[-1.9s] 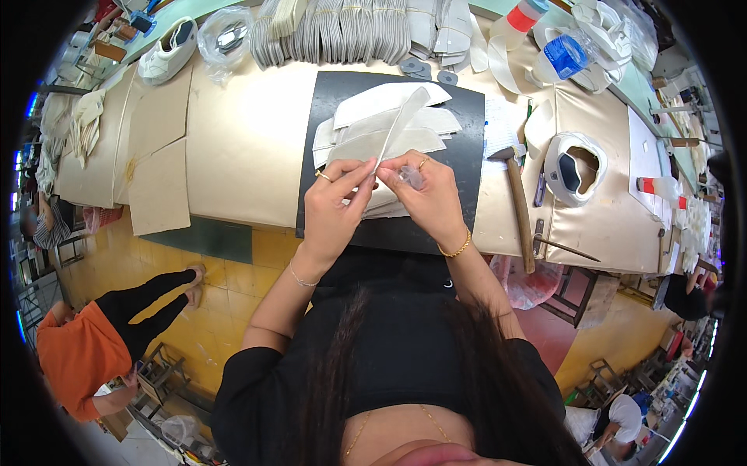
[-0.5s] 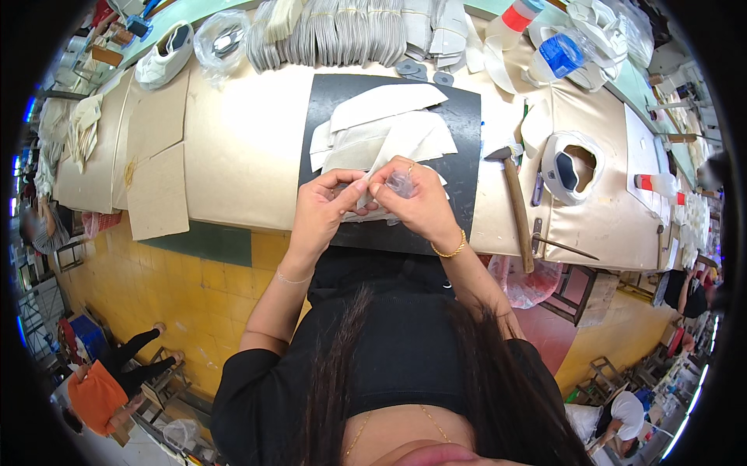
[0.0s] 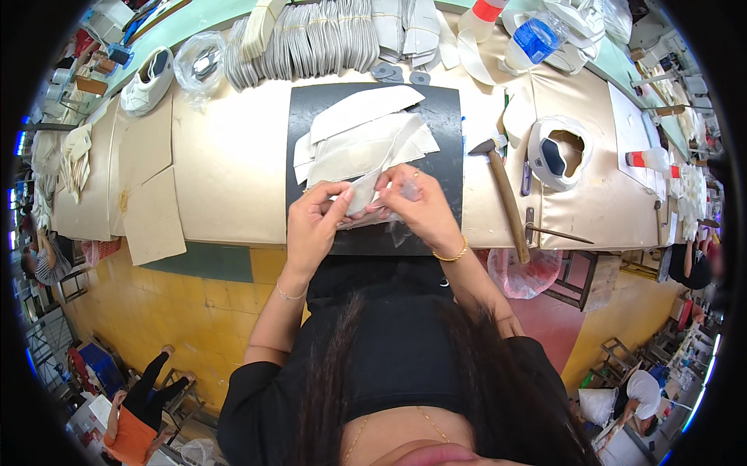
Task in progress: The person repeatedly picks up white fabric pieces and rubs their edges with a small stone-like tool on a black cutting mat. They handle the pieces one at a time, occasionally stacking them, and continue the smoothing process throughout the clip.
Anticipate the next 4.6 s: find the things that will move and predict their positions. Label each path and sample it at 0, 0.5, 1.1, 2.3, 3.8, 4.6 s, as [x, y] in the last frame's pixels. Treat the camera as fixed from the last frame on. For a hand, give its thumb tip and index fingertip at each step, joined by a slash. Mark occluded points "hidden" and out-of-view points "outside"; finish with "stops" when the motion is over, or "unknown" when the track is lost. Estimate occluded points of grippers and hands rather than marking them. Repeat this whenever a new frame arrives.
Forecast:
white fabric piece: [383, 165] [381, 205] [370, 195] [353, 205] stops
white fabric piece: [360, 147] [360, 147] [360, 147] [360, 147] [372, 125] [370, 132]
crumpled clear plastic film: [409, 191] [440, 194] [521, 204] [432, 193] [388, 173] [389, 173]
left hand: [346, 192]/[351, 189] [346, 205]/[349, 200] [321, 212]/[324, 212] [410, 222]/[417, 196] [353, 178]/[355, 156] [348, 178]/[354, 174]
right hand: [380, 192]/[388, 195] [403, 208]/[429, 201] [518, 184]/[525, 179] [431, 193]/[430, 181] [362, 169]/[364, 163] [361, 175]/[371, 175]

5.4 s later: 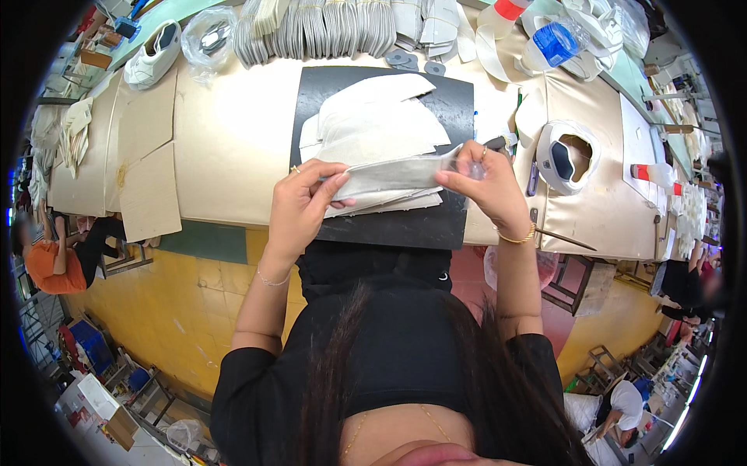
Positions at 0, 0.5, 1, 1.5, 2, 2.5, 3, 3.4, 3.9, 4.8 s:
white fabric piece: [391, 178] [379, 184] [377, 183] [377, 183] hidden hidden hidden hidden hidden hidden
white fabric piece: [379, 140] [379, 140] [379, 140] [388, 141] [388, 148] [394, 148] [386, 149] [374, 178] [382, 199] [365, 191]
crumpled clear plastic film: [473, 170] [522, 195] [446, 170] [390, 173] [390, 178] [393, 178] [402, 191] [445, 188] [462, 196] [469, 181]
left hand: [342, 175]/[347, 171] [326, 193]/[322, 190] [336, 166]/[311, 158] [349, 178]/[354, 155] [348, 185]/[355, 166] [347, 190]/[356, 172] [354, 186]/[358, 183] [348, 180]/[349, 177] [342, 194]/[346, 195] [390, 207]/[396, 180]
right hand: [439, 180]/[465, 176] [524, 172]/[530, 172] [416, 159]/[423, 176] [359, 170]/[359, 173] [360, 179]/[360, 184] [363, 182]/[362, 185] [377, 191]/[386, 191] [419, 184]/[431, 186] [431, 203]/[449, 200] [450, 176]/[451, 173]

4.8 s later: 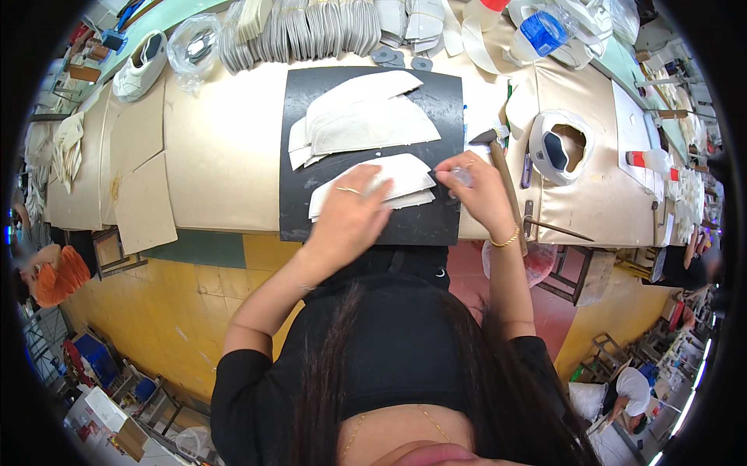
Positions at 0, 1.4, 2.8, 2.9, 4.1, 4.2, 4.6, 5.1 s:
white fabric piece: [373, 128] [373, 128] [375, 147] [374, 149] [375, 177] [382, 182] [374, 189] [373, 183]
crumpled clear plastic film: [461, 176] [429, 174] [391, 173] [390, 174] [452, 184] [456, 181] [455, 186] [521, 185]
left hand: [383, 207]/[387, 179] [398, 209]/[409, 183] [343, 171]/[348, 157] [349, 181]/[351, 160] [341, 183]/[343, 178] [337, 186]/[338, 181] [323, 195]/[326, 193] [313, 191]/[305, 185]
right hand: [442, 173]/[442, 169] [428, 171]/[421, 165] [361, 169]/[361, 168] [359, 172]/[361, 169] [422, 181]/[435, 179] [422, 185]/[437, 177] [425, 197]/[445, 192] [516, 158]/[520, 158]

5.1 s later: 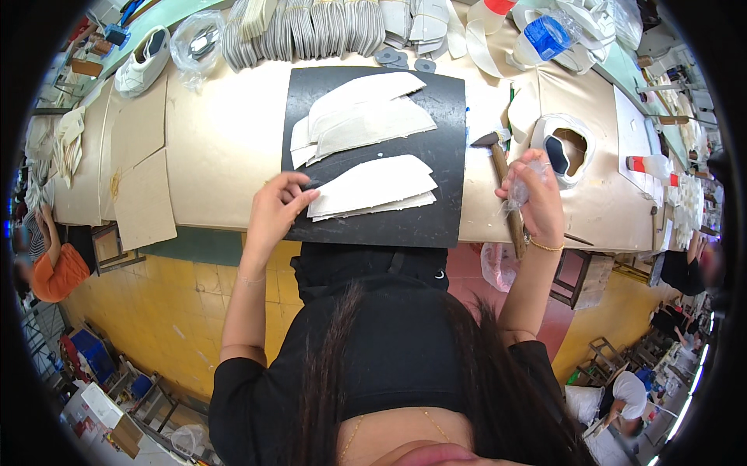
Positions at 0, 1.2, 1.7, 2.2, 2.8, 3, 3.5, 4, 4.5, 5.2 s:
white fabric piece: [373, 126] [372, 148] [375, 149] [371, 175] [375, 184] [365, 181] [367, 191] stops
crumpled clear plastic film: [522, 188] [407, 166] [400, 176] [439, 169] [493, 192] [514, 183] hidden hidden hidden hidden
left hand: [314, 191]/[306, 185] [363, 176]/[368, 160] [360, 172]/[364, 168] [334, 173]/[335, 167] [323, 191]/[323, 186] [319, 196]/[312, 183] [135, 184]/[132, 186] [117, 187]/[117, 187] stops
right hand: [517, 160]/[521, 160] [373, 166]/[377, 169] [369, 177]/[377, 181] [410, 173]/[424, 164] [487, 172]/[494, 168] [511, 159]/[515, 156] [480, 175]/[486, 184] [487, 173]/[493, 185] [496, 175]/[502, 189] [493, 168]/[497, 182]

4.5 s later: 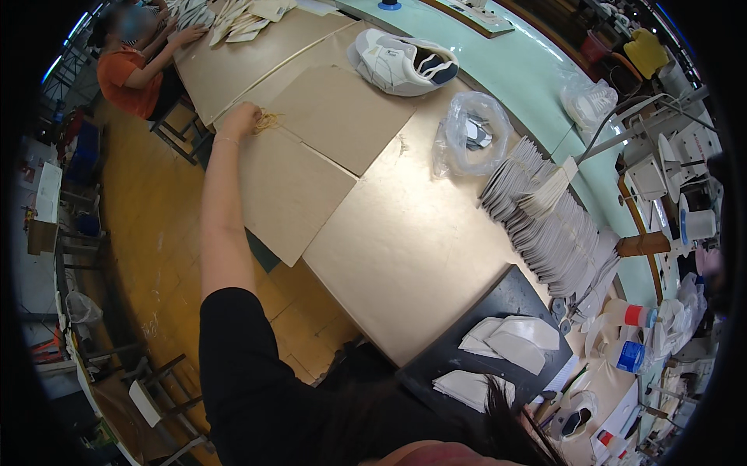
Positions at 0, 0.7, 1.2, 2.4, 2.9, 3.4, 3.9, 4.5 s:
yellow rubber bands: [266, 120] [265, 121] [265, 117] [232, 118] [257, 124] [285, 117] hidden hidden
left hand: [254, 117]/[256, 115] [256, 119]/[256, 116] [256, 110]/[253, 108] [230, 111]/[234, 104] [254, 127]/[253, 127] [273, 111]/[271, 111] [280, 100]/[272, 99] [414, 120]/[412, 104]
right hand: [528, 406]/[523, 416] [531, 401]/[525, 410] [528, 403]/[522, 412] [530, 399]/[524, 411] [530, 400]/[524, 412] [529, 402]/[523, 413] [520, 399]/[513, 410] [518, 388]/[507, 394]

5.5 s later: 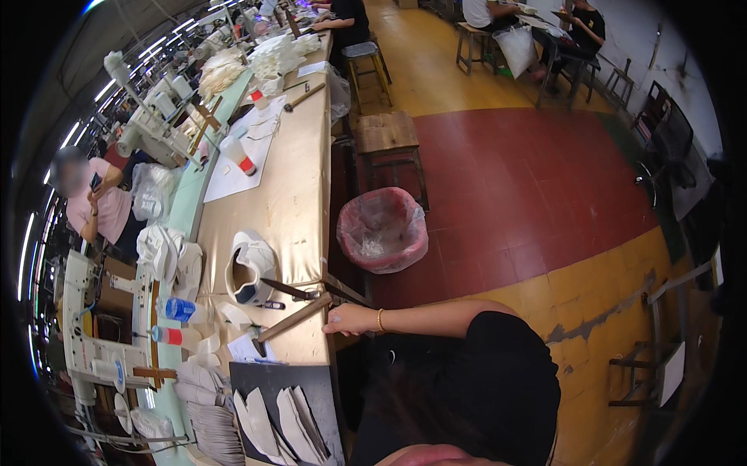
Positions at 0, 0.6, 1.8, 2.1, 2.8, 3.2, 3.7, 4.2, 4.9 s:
crumpled clear plastic film: [334, 319] [348, 329] [374, 322] [375, 320] [343, 330] [298, 413] outside hidden hidden
yellow rubber bands: hidden hidden [264, 266] [274, 278] [300, 307] [300, 307] hidden hidden hidden
left hand: [223, 455]/[204, 452] [192, 434]/[175, 424] [263, 269]/[246, 255] [273, 274]/[265, 248] outside outside outside outside outside
right hand: [322, 331]/[342, 332] [340, 340]/[354, 340] [363, 335]/[372, 334] [363, 332]/[373, 332] [342, 349]/[347, 345] [307, 429]/[310, 422] outside outside outside

